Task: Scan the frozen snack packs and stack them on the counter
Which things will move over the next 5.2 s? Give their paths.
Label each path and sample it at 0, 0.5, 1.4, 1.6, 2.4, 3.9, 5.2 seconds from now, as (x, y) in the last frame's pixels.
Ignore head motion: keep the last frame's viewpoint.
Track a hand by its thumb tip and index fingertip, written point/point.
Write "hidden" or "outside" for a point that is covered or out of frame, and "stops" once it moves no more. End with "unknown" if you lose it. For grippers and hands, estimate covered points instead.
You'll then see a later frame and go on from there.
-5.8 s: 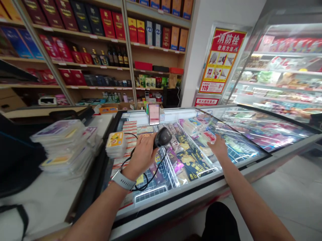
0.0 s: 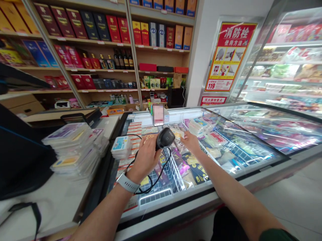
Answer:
yellow-label clear snack pack: (178, 134) (178, 133) (177, 128) (177, 128) (178, 129) (218, 138) (218, 136)

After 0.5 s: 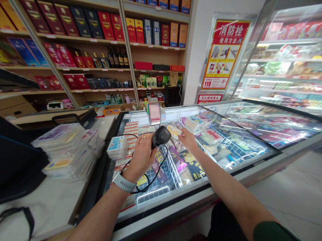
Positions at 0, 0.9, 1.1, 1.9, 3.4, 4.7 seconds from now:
yellow-label clear snack pack: (174, 131) (173, 127) (173, 127) (174, 127) (214, 135) (214, 133)

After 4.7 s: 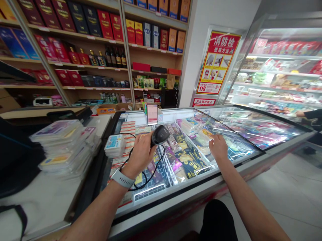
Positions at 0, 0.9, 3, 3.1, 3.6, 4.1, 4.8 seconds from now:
blue-label clear snack pack: (114, 142) (114, 142) hidden hidden hidden hidden (174, 139)
right hand: (213, 140)/(210, 136) (196, 138)/(193, 138) unknown

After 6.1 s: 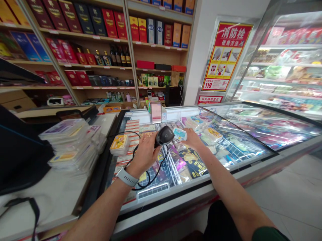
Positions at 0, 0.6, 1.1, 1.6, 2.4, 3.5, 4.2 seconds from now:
blue-label clear snack pack: (180, 134) (177, 134) (176, 130) (175, 127) (174, 128) (176, 126) (215, 132)
right hand: (182, 142)/(182, 130) (185, 134)/(181, 129) (185, 132)/(185, 130) (184, 130)/(186, 129) (182, 131)/(185, 129) (185, 129)/(187, 127) (222, 134)/(222, 129)

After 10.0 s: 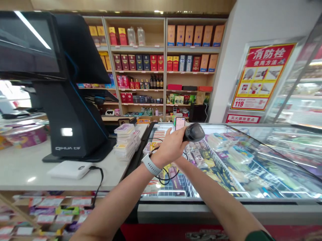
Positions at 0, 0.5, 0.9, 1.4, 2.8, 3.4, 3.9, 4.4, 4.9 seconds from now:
black corded barcode scanner: (194, 133) (192, 146) (180, 143) (177, 146) stops
yellow-label clear snack pack: (166, 146) (181, 142) (193, 139) (195, 142) (195, 144) (195, 147) (194, 149) (195, 144) (197, 138)
left hand: (186, 140)/(189, 128) (182, 153)/(187, 141) (172, 151)/(176, 141) (170, 153)/(174, 142) stops

